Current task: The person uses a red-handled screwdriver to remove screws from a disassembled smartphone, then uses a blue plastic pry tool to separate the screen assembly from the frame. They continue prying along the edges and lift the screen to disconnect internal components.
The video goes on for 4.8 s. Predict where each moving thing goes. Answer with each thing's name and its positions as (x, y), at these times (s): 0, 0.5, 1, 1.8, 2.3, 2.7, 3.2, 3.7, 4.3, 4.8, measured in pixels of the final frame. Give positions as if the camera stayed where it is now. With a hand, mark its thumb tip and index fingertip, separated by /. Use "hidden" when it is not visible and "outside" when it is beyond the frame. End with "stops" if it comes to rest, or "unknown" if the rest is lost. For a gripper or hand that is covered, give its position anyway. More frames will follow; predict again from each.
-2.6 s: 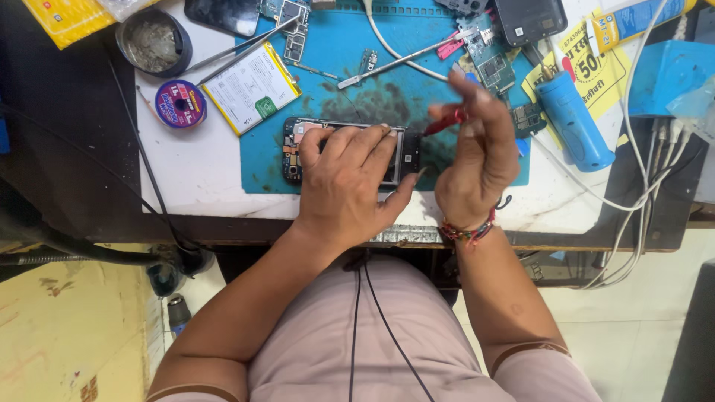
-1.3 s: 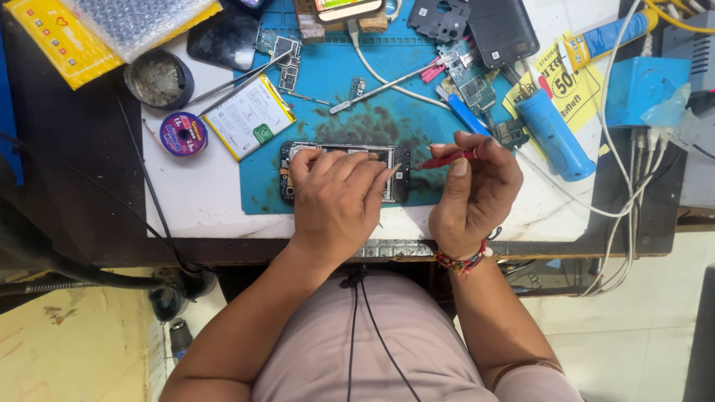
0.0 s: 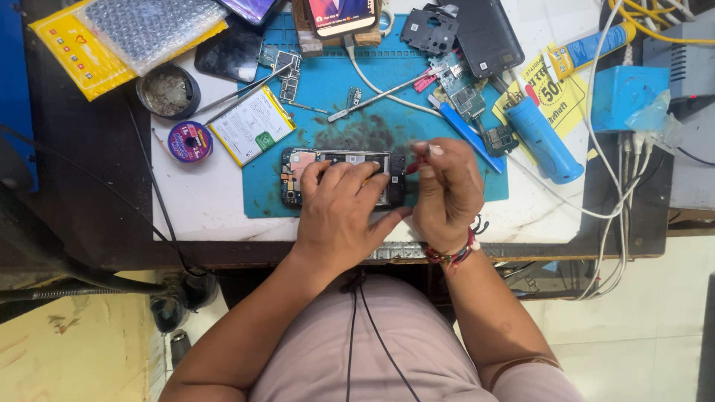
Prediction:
red-handled screwdriver: (420, 163) (420, 164) (457, 164) (437, 181) (423, 180) (423, 172) (425, 171) (440, 168) (427, 186) (428, 188)
left hand: (402, 215)/(384, 177) (401, 211)/(383, 176) (403, 212)/(386, 173) (382, 193)/(379, 182) (335, 142)/(325, 131) (388, 199)/(384, 170) (395, 214)/(381, 172) (398, 212)/(383, 169) (376, 180)/(372, 173) (376, 179)/(371, 174)
right hand: (429, 163)/(429, 150) (432, 170)/(426, 155) (470, 168)/(489, 147) (430, 185)/(453, 174) (428, 181)/(430, 170) (420, 178)/(432, 167) (436, 176)/(438, 164) (453, 175)/(472, 150) (440, 193)/(458, 174) (439, 197)/(457, 180)

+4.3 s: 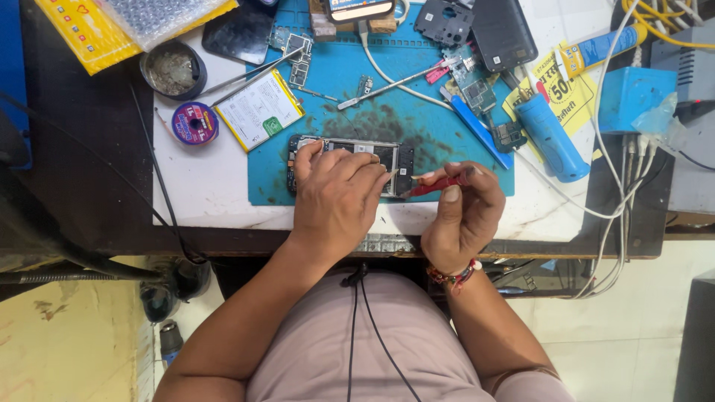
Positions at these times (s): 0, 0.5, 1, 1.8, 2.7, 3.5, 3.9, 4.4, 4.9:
red-handled screwdriver: (437, 184) (438, 187) (420, 196) (424, 192) (441, 185) (440, 137) (481, 130) stops
blue pry tool: (478, 131) (478, 131) (478, 131) (478, 131) (478, 131) (478, 131) (478, 131) (484, 123) (547, 118)
left hand: (385, 177)/(381, 170) (386, 176)/(380, 171) (382, 179)/(381, 170) (392, 183)/(379, 184) (394, 186)/(388, 176) (366, 149)/(344, 106) (400, 203)/(383, 135) stops
right hand: (450, 192)/(470, 173) (449, 196)/(468, 179) (414, 200)/(416, 194) (426, 196)/(437, 183) (456, 188)/(479, 168) (453, 152)/(453, 136) (497, 119)/(500, 112) (469, 127)/(475, 114) (540, 122)/(541, 108)

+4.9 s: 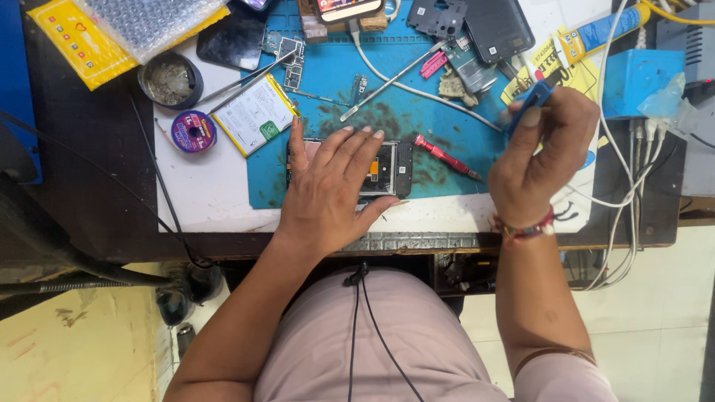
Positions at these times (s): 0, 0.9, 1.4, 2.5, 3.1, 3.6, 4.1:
blue pry tool: (526, 109) (494, 186) (498, 207) (486, 228) (472, 190) (455, 150) (390, 163)
small black speaker cover: (403, 169) (403, 169) (403, 169) (409, 166) (412, 150) (442, 114) (440, 117)
left hand: (394, 200)/(376, 135) (401, 203)/(377, 140) (400, 204)/(375, 143) (401, 202)/(376, 147) (401, 207)/(376, 149) (400, 205)/(376, 144) (400, 205)/(378, 139)
right hand: (536, 111)/(537, 96) (460, 187)/(465, 164) (437, 210)/(435, 189) (432, 206)/(426, 197) (439, 154)/(435, 141) (455, 118)/(479, 95) (407, 164)/(409, 150)

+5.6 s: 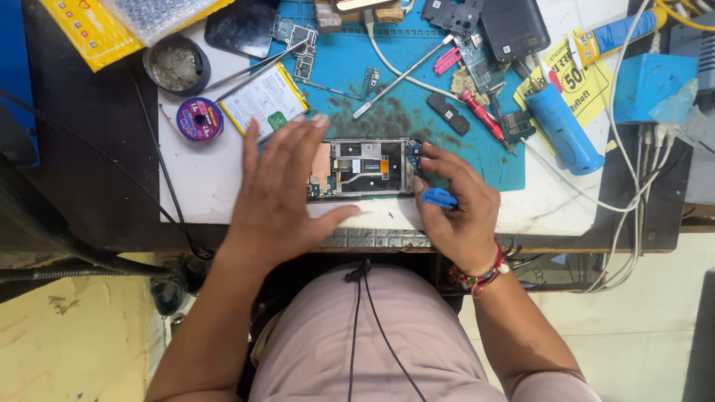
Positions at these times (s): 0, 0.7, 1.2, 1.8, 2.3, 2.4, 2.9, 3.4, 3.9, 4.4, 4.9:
blue pry tool: (438, 198) (478, 163) (473, 203) (459, 173) (516, 231) (495, 213) (471, 203) (485, 206) (651, 180) (510, 186) (496, 176)
disassembled smartphone frame: (357, 169) (363, 170) (371, 168) (371, 171) (381, 156) (379, 151) (386, 153) (365, 139) (365, 148) (397, 160) (402, 150)
phone screen panel: hidden hidden hidden hidden hidden hidden (395, 204) (407, 188) (625, 64) (601, 81) (601, 81)
left hand: (358, 215)/(320, 122) (347, 213)/(304, 157) (354, 210)/(314, 165) (357, 213)/(319, 174) (365, 201)/(297, 151) (361, 196)/(289, 155) (362, 207)/(286, 178) (343, 205)/(265, 183) (349, 209)/(274, 187) (382, 226)/(333, 179) (359, 186)/(368, 170)
right hand: (421, 184)/(428, 162) (445, 152)/(457, 140) (429, 181)/(429, 180) (410, 160)/(416, 168) (498, 207)/(515, 174) (464, 187)/(507, 160) (433, 161)/(428, 148) (443, 162)/(434, 154) (640, 115)/(624, 93) (462, 153)/(462, 121) (447, 207)/(501, 110)

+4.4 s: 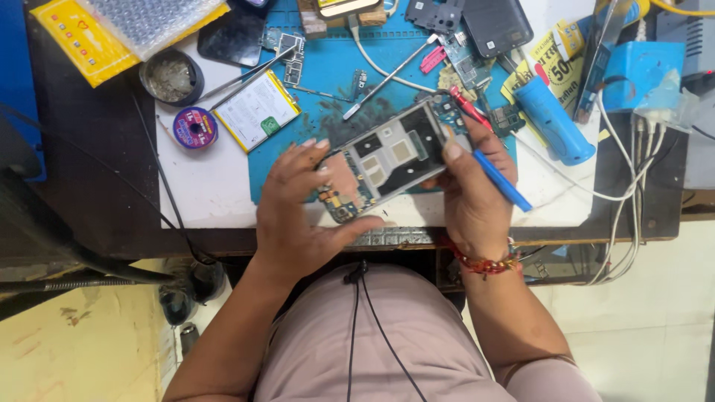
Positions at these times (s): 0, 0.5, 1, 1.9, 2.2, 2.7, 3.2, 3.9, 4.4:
blue pry tool: (500, 180) (484, 169) (446, 128) (402, 127) (404, 127) (407, 127) stops
disassembled smartphone frame: (388, 156) (394, 147) (384, 178) stops
left hand: (375, 222)/(324, 176) (352, 184)/(361, 168) (369, 238)/(364, 191) (364, 235)/(357, 178) (371, 238)/(364, 181) (373, 240)/(355, 170) (378, 244)/(359, 170) (374, 242)/(360, 169) (372, 239)/(360, 167)
right hand: (452, 148)/(452, 117) (436, 201)/(487, 104) (439, 148)/(448, 96) (388, 126)/(387, 113) (390, 124)/(388, 113) (392, 125)/(391, 112) (391, 123)/(391, 114) stops

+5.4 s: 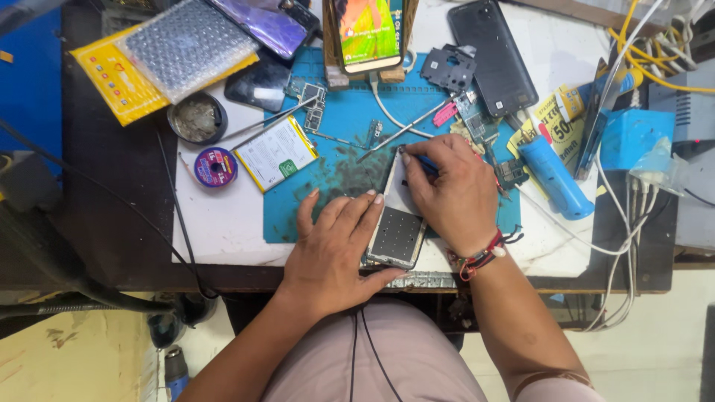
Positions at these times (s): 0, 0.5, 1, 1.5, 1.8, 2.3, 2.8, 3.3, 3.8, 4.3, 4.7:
blue pry tool: (427, 164) (425, 162) (423, 160) (425, 166) (423, 168) (421, 172) (416, 190) (414, 204) (435, 219) (455, 233) (472, 231)
disassembled smartphone frame: (402, 209) (403, 205) (402, 203) (403, 202) (402, 200) (400, 199) (399, 197) (403, 197) (404, 195) (409, 191) (403, 191)
left hand: (400, 275)/(376, 199) (400, 270)/(376, 194) (399, 270)/(375, 192) (399, 269)/(376, 192) (400, 268)/(376, 189) (399, 266)/(374, 190) (398, 266)/(375, 188) (400, 267)/(373, 188) (400, 266)/(372, 188) (401, 265)/(385, 205) (392, 259)/(372, 214)
right hand: (407, 158)/(412, 152) (404, 155)/(406, 148) (404, 155)/(408, 149) (402, 165)/(403, 157) (399, 167)/(399, 160) (404, 164)/(406, 157) (395, 184)/(396, 179) (393, 198)/(392, 191) (391, 208)/(389, 201) (428, 222)/(445, 199) (446, 226)/(442, 206)

